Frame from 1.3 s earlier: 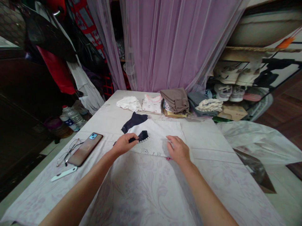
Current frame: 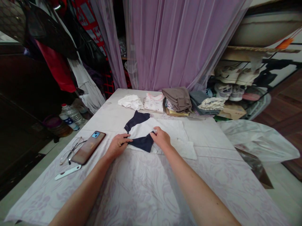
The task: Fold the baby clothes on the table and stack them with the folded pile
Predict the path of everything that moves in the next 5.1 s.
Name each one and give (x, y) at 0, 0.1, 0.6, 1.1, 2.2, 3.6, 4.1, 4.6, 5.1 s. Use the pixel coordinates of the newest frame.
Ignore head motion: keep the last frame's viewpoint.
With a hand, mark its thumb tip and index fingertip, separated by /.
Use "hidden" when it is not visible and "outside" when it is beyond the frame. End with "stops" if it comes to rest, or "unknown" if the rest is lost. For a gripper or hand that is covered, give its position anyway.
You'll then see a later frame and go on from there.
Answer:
left hand: (126, 142)/(132, 141) (126, 142)/(132, 141) (135, 151)/(139, 141) (132, 139)/(134, 140) (140, 130)/(140, 123) (137, 117)/(133, 118) (133, 114)/(130, 115) (128, 121)/(124, 124) (127, 125)/(124, 127)
right hand: (153, 132)/(154, 128) (155, 133)/(154, 129) (143, 143)/(141, 134) (170, 132)/(167, 127) (156, 131)/(155, 125) (181, 122)/(178, 121) (184, 121)/(182, 120) (182, 127)/(181, 126) (186, 126)/(183, 127)

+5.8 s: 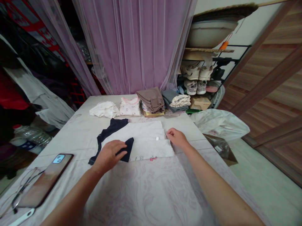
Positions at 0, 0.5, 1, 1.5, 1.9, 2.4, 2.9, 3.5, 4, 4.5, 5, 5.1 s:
white baby T-shirt with navy sleeves: (135, 140) (136, 141) (136, 141) (136, 141) (136, 141) (136, 142) (136, 147) (134, 150) stops
left hand: (124, 152)/(125, 146) (121, 160)/(126, 156) (126, 151)/(127, 146) (130, 149)/(130, 139) (114, 128)/(113, 125) (115, 121)/(113, 123) (107, 136)/(109, 133) (110, 146)/(113, 144) (112, 139)/(113, 136) (112, 138)/(114, 132) (98, 144)/(94, 143) (96, 148)/(93, 150)
right hand: (168, 135)/(166, 136) (168, 152)/(165, 151) (161, 146)/(159, 144) (148, 133)/(146, 126) (147, 131)/(146, 126) (158, 124)/(157, 123) (165, 135)/(160, 135) (147, 147)/(142, 140) (124, 140)/(124, 141) (119, 147)/(119, 138) (138, 135)/(137, 132) (144, 133)/(145, 132)

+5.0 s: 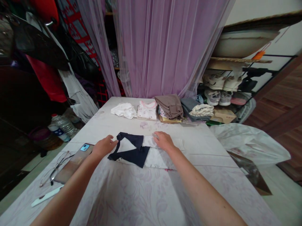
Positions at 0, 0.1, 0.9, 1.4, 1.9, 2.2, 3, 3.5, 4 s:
white baby T-shirt with navy sleeves: (149, 150) (149, 150) (151, 152) (151, 152) (151, 151) (152, 150) (146, 146) (138, 149) (135, 147)
left hand: (117, 140)/(113, 138) (116, 143)/(112, 144) (126, 143)/(122, 147) (126, 142)/(124, 145) (124, 138)/(121, 134) (152, 166)/(151, 147) (167, 147)/(164, 139) (131, 144)/(134, 141) (120, 147)/(122, 138)
right hand: (154, 138)/(153, 135) (160, 137)/(160, 136) (173, 144)/(173, 143) (175, 143)/(176, 140) (178, 145)/(177, 144) (177, 143)/(176, 141) (167, 128)/(168, 126) (131, 129)/(133, 127) (153, 133)/(154, 132)

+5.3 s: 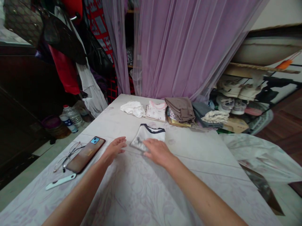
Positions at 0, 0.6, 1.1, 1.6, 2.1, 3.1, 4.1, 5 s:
white baby T-shirt with navy sleeves: (148, 137) (150, 142) (152, 141) (158, 135) (160, 104) (161, 108) stops
plain white baby top: (133, 109) (133, 109) (133, 109) (133, 109) (133, 109) (133, 109) (150, 105) (149, 99)
left hand: (126, 141)/(126, 139) (137, 143)/(135, 141) (140, 137)/(136, 140) (147, 133)/(142, 124) (152, 105)/(151, 100) (134, 112)/(131, 113) (119, 71)/(121, 81) (105, 29)/(113, 41)
right hand: (146, 151)/(143, 144) (163, 142)/(164, 136) (157, 147)/(161, 150) (161, 141)/(167, 128) (163, 110)/(167, 103) (166, 131)/(166, 127) (189, 96)/(183, 94) (212, 78)/(201, 86)

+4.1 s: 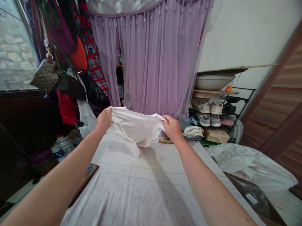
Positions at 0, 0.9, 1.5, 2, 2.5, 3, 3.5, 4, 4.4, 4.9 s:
plain white baby top: (138, 128) (136, 124) (153, 158) (151, 162) (152, 164) (148, 173) (151, 174) (149, 175) stops
left hand: (112, 108)/(114, 114) (103, 89)/(108, 92) (161, 126)/(160, 121) (128, 193)/(133, 185) (124, 176)/(127, 176) (128, 164)/(128, 161) (128, 156)/(127, 155) (125, 157)/(126, 157) (124, 166)/(125, 167) (127, 166)/(129, 166)
right hand: (162, 120)/(159, 118) (165, 110)/(164, 114) unknown

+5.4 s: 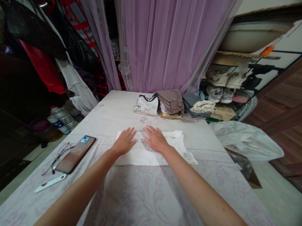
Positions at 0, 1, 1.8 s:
left hand: (135, 141)/(136, 134) (124, 148)/(121, 148) (119, 143)/(115, 141)
right hand: (146, 138)/(145, 129) (183, 156)/(181, 156) (152, 156)/(151, 143)

